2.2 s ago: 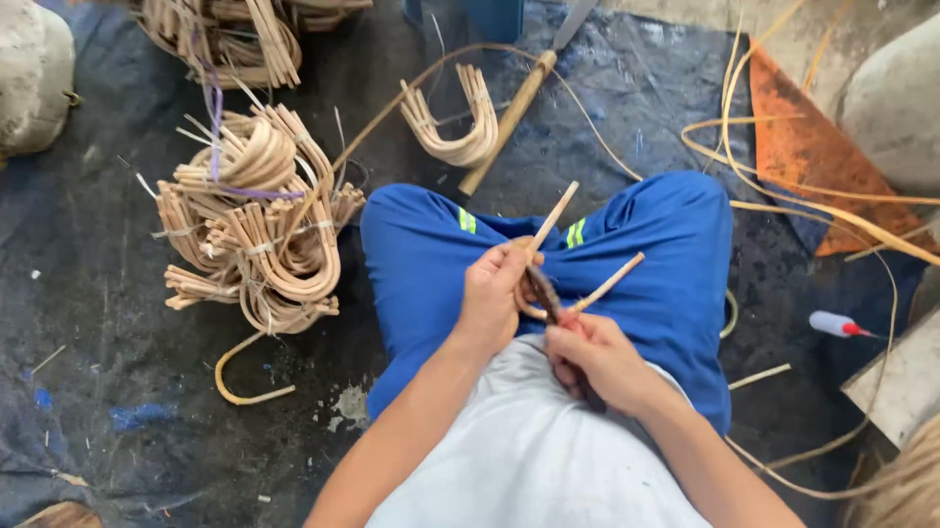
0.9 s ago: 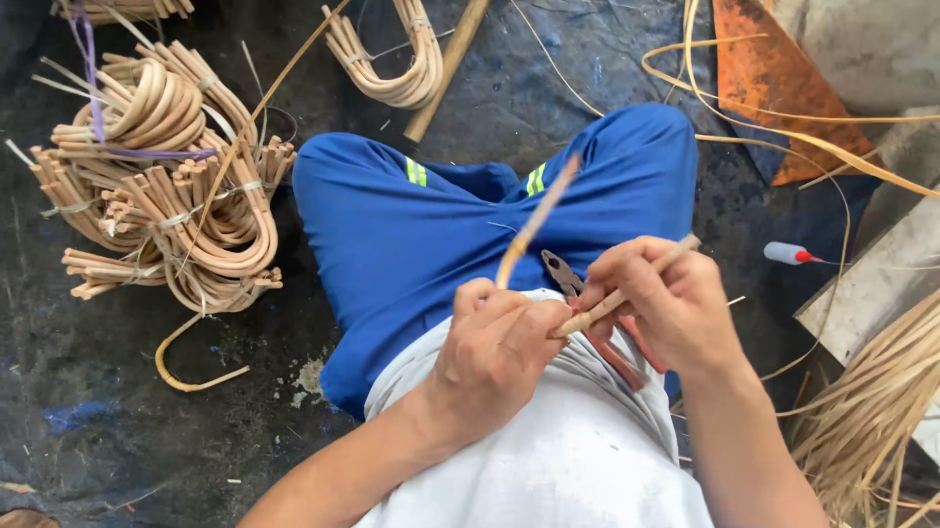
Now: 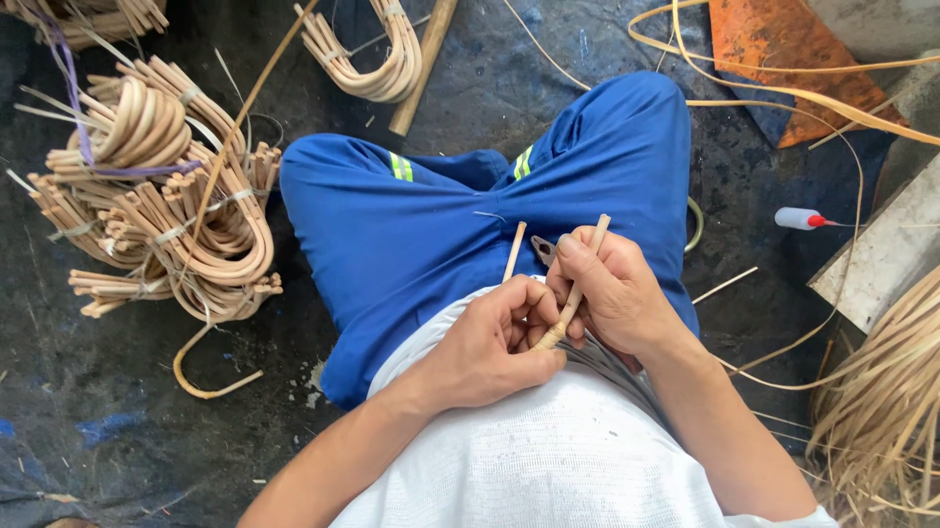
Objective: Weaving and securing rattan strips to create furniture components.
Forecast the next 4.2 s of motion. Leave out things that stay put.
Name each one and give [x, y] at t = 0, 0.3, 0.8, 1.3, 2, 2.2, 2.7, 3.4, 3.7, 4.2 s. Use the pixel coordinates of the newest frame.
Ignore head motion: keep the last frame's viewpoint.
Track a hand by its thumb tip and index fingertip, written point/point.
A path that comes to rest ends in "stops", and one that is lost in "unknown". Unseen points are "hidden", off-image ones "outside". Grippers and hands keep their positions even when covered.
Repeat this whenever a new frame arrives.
red-handled pliers: [546, 252] [546, 252] [546, 252] [546, 252] [546, 252] [546, 252] [581, 295] [651, 334] [689, 338] hidden
wrapped U-shaped rattan piece: [549, 337] [505, 286] [489, 278] [449, 281] [444, 277] [454, 294] [401, 311] [447, 303] [464, 303] [448, 310]
left hand: [557, 364]/[557, 332] [498, 299]/[504, 254] [478, 298]/[483, 272] [455, 289]/[466, 286] [446, 275]/[455, 301] [456, 299]/[470, 298] [376, 271]/[388, 259] [398, 265]/[413, 245] stops
right hand: [573, 240]/[569, 276] [579, 235]/[555, 234] [493, 298]/[498, 283] [463, 320]/[475, 310] [448, 334]/[452, 325] [460, 336]/[468, 329] [592, 315]/[600, 292] [699, 371]/[692, 354] [698, 365]/[700, 360] [671, 240]/[668, 227]

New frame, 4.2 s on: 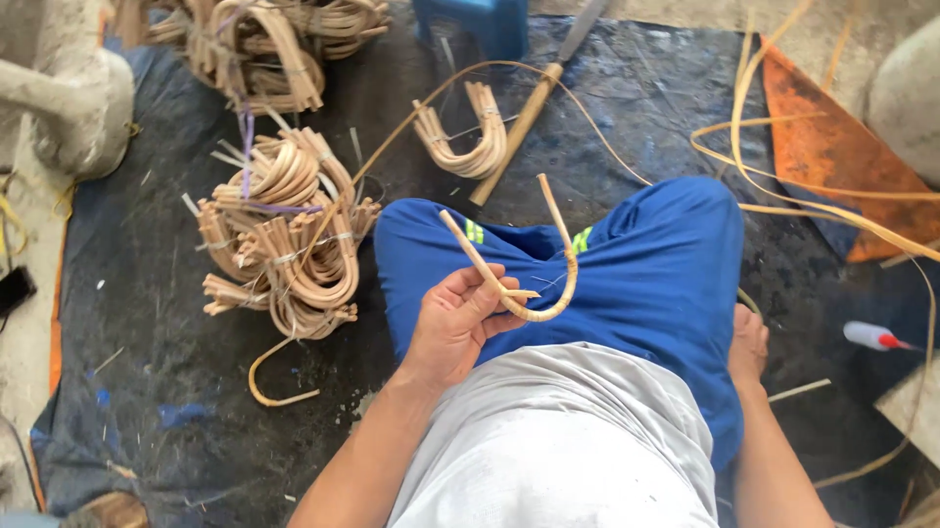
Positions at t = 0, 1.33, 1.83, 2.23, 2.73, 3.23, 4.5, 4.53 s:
wrapped U-shaped rattan piece: [538, 314] [560, 280] [44, 382] [177, 403] [265, 383] stops
green-handled scissors: [746, 302] [604, 348] hidden hidden hidden hidden [797, 405] [797, 405]
left hand: [489, 284]/[502, 272] [538, 302]/[528, 280] [224, 334]/[217, 323] [229, 384]/[226, 375] [248, 355]/[242, 356] [446, 296]/[453, 289] [560, 325]/[563, 313] [547, 309]/[545, 291]
right hand: [740, 324]/[738, 310] [612, 406]/[648, 365] unknown

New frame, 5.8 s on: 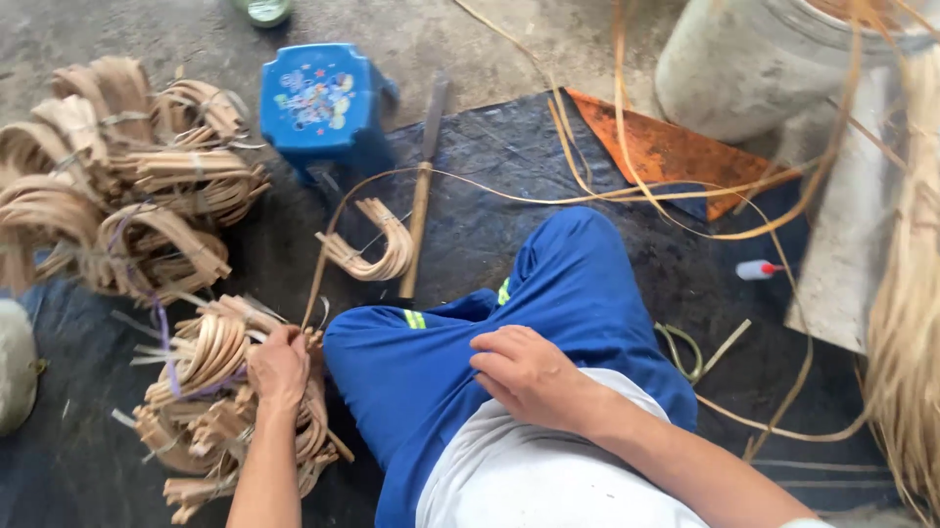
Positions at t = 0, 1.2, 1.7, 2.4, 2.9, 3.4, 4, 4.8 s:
small tied bundle of U-shaped rattan: [372, 254] [395, 265] [405, 294] stops
long thin rattan strip: [389, 173] [481, 224] [458, 371] [452, 349] [590, 376] [521, 411] [578, 404] [584, 434]
bare U-shaped rattan piece: hidden hidden [439, 378] [463, 340] [421, 386] [432, 388] [476, 423] [474, 452]
left hand: [299, 335]/[293, 331] [431, 305]/[422, 282] [415, 322]/[418, 311] [444, 347]/[440, 311] [430, 378]/[422, 343] [444, 372]/[450, 352] [500, 436]/[484, 412] [478, 389]/[462, 368]
right hand: [481, 380]/[477, 363] [510, 306]/[508, 301] [460, 395]/[464, 383] [469, 404]/[469, 378] [613, 385]/[605, 382] [513, 425]/[493, 395] [570, 387]/[560, 370] [571, 425]/[564, 411]

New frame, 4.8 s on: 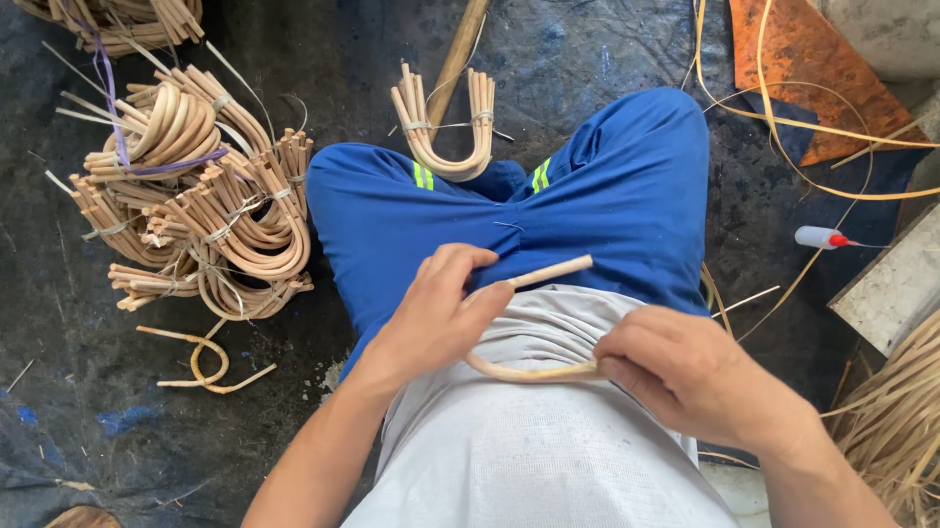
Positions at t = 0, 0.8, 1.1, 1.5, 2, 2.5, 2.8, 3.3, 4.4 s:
long thin rattan strip: [587, 367] [632, 296] [628, 307] [612, 245] [591, 240] [613, 340] [584, 364] [571, 359] [591, 298]
bare U-shaped rattan piece: [485, 364] [499, 312] [530, 341] [515, 303] [506, 306] [521, 352] [530, 370] [535, 379] [547, 315]
left hand: [508, 298]/[493, 267] [511, 286]/[508, 268] [537, 347]/[546, 317] [510, 295]/[523, 266] [533, 300]/[522, 280] [534, 372]/[529, 335] [537, 386]/[540, 348] [545, 399]/[542, 366] [538, 333]/[530, 316]
right hand: [606, 373]/[605, 356] [668, 312]/[665, 301] [678, 316]/[678, 304] [649, 269]/[643, 260] [627, 259]/[622, 260] [652, 367]/[650, 346] [634, 382]/[630, 362] [618, 392]/[599, 367] [620, 313]/[618, 301]

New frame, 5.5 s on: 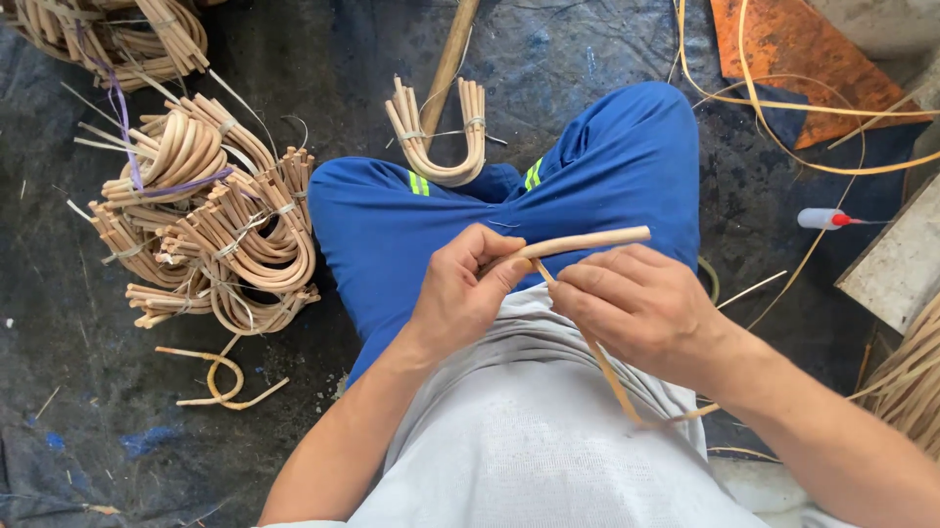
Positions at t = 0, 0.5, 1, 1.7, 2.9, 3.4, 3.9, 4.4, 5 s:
long thin rattan strip: [605, 367] [598, 208] [683, 246] [660, 230] [633, 244] [671, 234] [688, 373] [634, 390] [663, 267]
bare U-shaped rattan piece: [529, 254] [548, 259] [528, 243] [521, 245] [544, 272] [548, 263] [537, 247] [532, 266] [545, 290]
left hand: [524, 263]/[523, 253] [522, 272]/[521, 257] [512, 248]/[512, 245] [510, 244]/[509, 240] [526, 280]/[525, 263] [529, 267]/[537, 254] [524, 250]/[533, 244] [537, 274]/[545, 266] [533, 299]/[530, 285]
right hand: [566, 306]/[554, 281] [520, 234]/[537, 251] [606, 218]/[606, 232] [717, 224]/[703, 204] [527, 238]/[543, 255] [577, 245]/[583, 265] [745, 272]/[733, 240] [551, 306]/[534, 288] [536, 251]/[542, 264]

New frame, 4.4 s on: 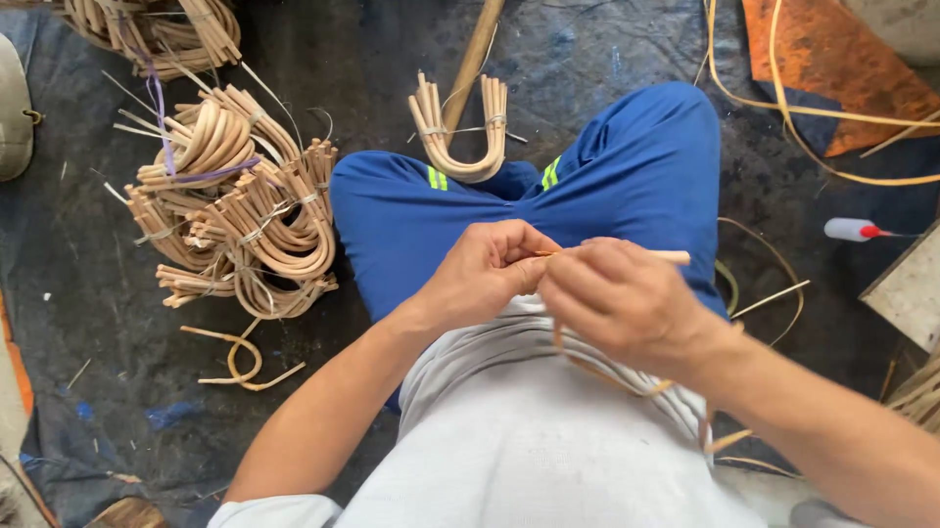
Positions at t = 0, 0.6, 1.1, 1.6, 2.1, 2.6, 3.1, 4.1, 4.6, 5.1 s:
long thin rattan strip: [646, 387] [682, 264] [719, 246] [704, 258] [592, 293] [636, 291] [596, 252] [803, 254] [717, 388] [741, 133]
bare U-shaped rattan piece: [546, 258] [558, 283] [567, 280] [553, 251] [551, 263] [568, 285] [576, 275] [482, 236] [259, 152] [392, 163]
left hand: [551, 267]/[559, 259] [546, 291]/[544, 277] [543, 283]/[554, 265] [540, 259]/[547, 248] [551, 290]/[562, 273] [555, 289]/[563, 263] [557, 283]/[569, 261] [459, 232]/[468, 219] [178, 119]/[198, 126] [377, 147]/[382, 152]
right hand: [564, 299]/[547, 280] [551, 243]/[556, 256] [575, 252]/[581, 279] [813, 279]/[816, 245] [563, 276]/[559, 258] [557, 251]/[562, 268] [592, 245]/[584, 266] [903, 355]/[915, 334] unknown

